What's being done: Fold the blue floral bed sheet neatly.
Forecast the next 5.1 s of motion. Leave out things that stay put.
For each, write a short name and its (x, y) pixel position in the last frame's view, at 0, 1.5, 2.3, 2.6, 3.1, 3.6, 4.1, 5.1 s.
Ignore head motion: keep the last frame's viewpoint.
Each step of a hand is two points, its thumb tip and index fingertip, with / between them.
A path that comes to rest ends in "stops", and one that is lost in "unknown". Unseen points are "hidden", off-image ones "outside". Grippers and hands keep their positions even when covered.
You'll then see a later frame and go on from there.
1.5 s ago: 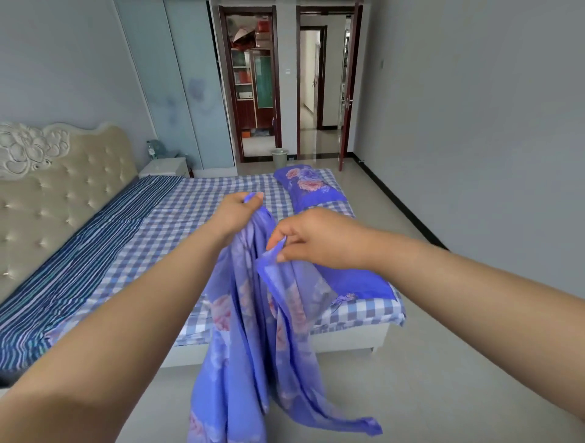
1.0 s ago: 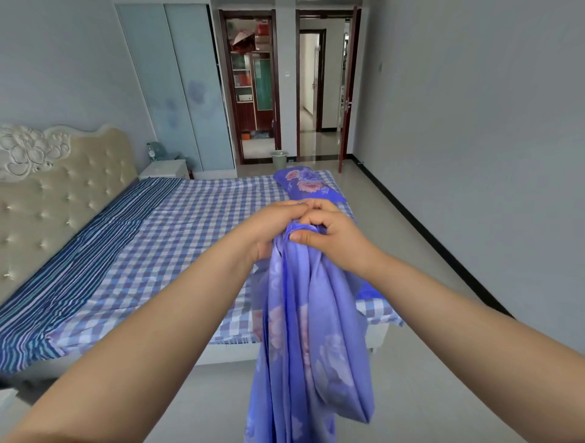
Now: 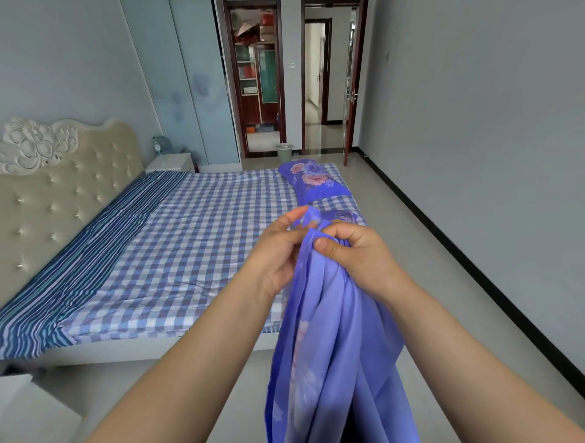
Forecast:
blue floral bed sheet: (334, 343) (315, 328) (276, 332) (282, 311) (272, 301) (266, 287) (262, 292) (287, 297)
left hand: (317, 234)/(315, 211) (202, 191)/(201, 181) (224, 170)/(232, 159) (210, 129)/(216, 116) (233, 105)/(242, 89) (231, 86)/(240, 71) (217, 91)/(221, 77) (120, 177)/(113, 168)
right hand: (309, 241)/(310, 243) (358, 278)/(349, 273) (310, 341)/(328, 339) (313, 351)/(334, 360) (281, 283)/(291, 297) (299, 277)/(302, 279) (291, 303)/(293, 304) (361, 221)/(362, 218)

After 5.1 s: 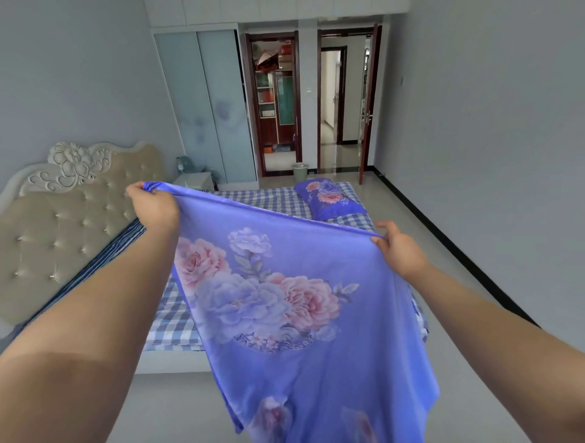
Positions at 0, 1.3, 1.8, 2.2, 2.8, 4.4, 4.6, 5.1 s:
blue floral bed sheet: (302, 311) (297, 330) (263, 335) (265, 324) (290, 317) (301, 317) (305, 317) (306, 338)
left hand: (153, 195)/(148, 186) (234, 188)/(231, 203) (209, 182)/(213, 196) (192, 189)/(197, 203) (162, 212)/(162, 222) (165, 230)/(170, 237) (172, 217)/(169, 223) (255, 211)/(249, 219)
right hand: (374, 237)/(375, 235) (361, 294)/(373, 288) (360, 382)/(364, 373) (394, 424)/(393, 416) (451, 279)/(441, 271) (404, 226)/(413, 233) (395, 225)/(401, 242) (329, 218)/(332, 215)

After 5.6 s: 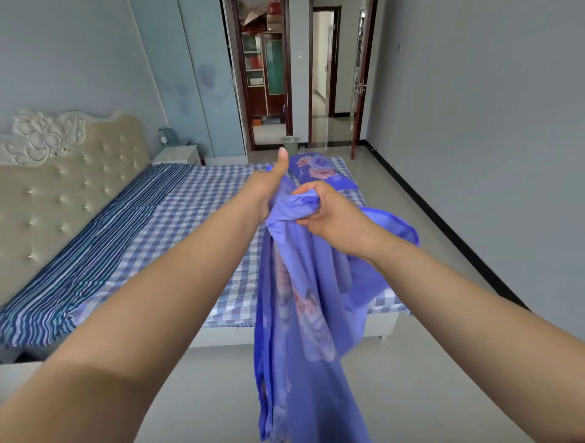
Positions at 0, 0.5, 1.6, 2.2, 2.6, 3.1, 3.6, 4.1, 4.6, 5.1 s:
blue floral bed sheet: (315, 301) (340, 320) (335, 330) (315, 306) (295, 309) (299, 312) (302, 319) (262, 321) (214, 236) (217, 153)
left hand: (286, 149)/(286, 180) (309, 176)/(326, 195) (325, 208)/(332, 194) (271, 156)/(278, 142) (216, 174)/(221, 164) (172, 216)/(170, 204) (187, 209)/(202, 230) (168, 255)/(162, 259) (121, 162)/(121, 167) (146, 99)/(146, 98)
right hand: (301, 219)/(294, 199) (309, 192)/(332, 209) (325, 194)/(346, 214) (317, 345)/(337, 295) (384, 325)/(386, 315) (404, 231)/(415, 232) (385, 218)/(404, 215) (301, 225)/(321, 221) (248, 172)/(247, 181) (245, 110)/(250, 107)

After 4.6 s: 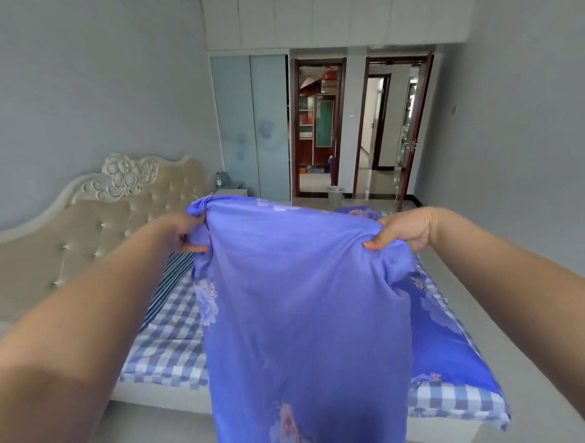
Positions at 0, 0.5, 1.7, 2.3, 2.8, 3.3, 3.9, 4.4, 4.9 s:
blue floral bed sheet: (306, 320) (290, 209) (256, 228) (252, 305) (257, 299) (258, 278) (271, 279) (276, 283) (279, 305)
left hand: (211, 220)/(211, 226) (231, 154)/(230, 153) (213, 222)/(215, 221) (181, 344)/(173, 342) (198, 306)/(192, 309) (213, 258)/(210, 255) (232, 255)/(232, 252) (246, 251)/(244, 251) (248, 288)/(234, 292)
right hand: (368, 255)/(351, 257) (323, 169)/(328, 166) (290, 245)/(307, 245) (304, 368)/(311, 366) (319, 314)/(324, 318) (317, 257)/(323, 257) (321, 256)/(322, 255) (321, 258)/(324, 257) (312, 294)/(327, 296)

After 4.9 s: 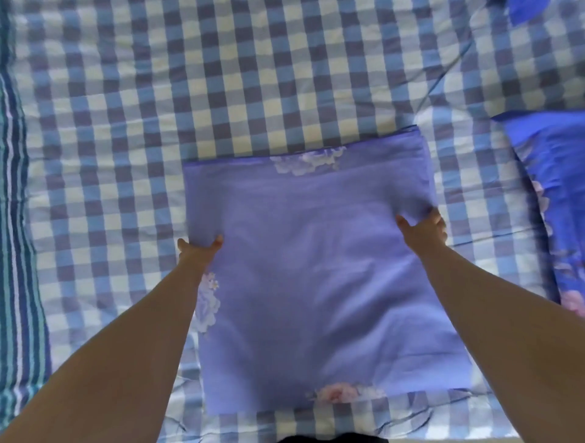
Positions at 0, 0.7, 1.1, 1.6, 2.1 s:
blue floral bed sheet: (320, 274) (317, 265) (335, 296) hidden (337, 395)
left hand: (222, 235)/(189, 243) (239, 365)/(220, 373) unknown
right hand: (396, 218)/(433, 212) (418, 352)/(454, 362) (506, 360)/(476, 338) unknown

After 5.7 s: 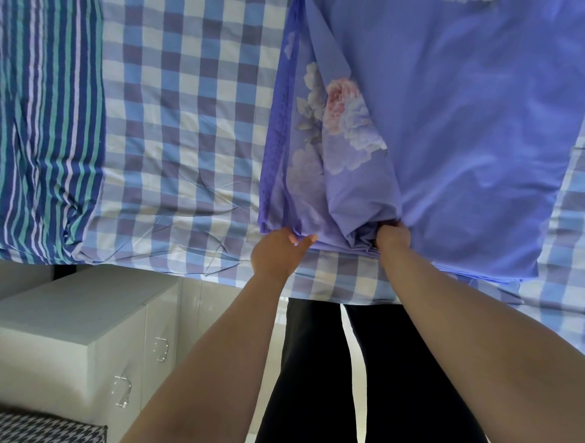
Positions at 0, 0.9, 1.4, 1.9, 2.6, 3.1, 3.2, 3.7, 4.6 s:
blue floral bed sheet: (425, 132) (428, 132) (423, 131) (424, 134) (430, 135) (430, 131) (432, 130) (434, 129) (438, 132)
left hand: (311, 230)/(295, 243) (340, 242)/(323, 203) (264, 245)/(258, 239) (232, 229)/(237, 223) (265, 226)/(276, 229) (272, 206)/(283, 201) (277, 213)/(268, 202) (318, 206)/(314, 188) (307, 205)/(301, 212)
right hand: (378, 226)/(388, 216) (360, 213)/(366, 217) (348, 246)/(351, 238) (355, 249)/(362, 242) (359, 241)/(345, 256) (360, 245)/(352, 245) (362, 244)/(354, 244) (397, 225)/(393, 221) (506, 245)/(502, 245)

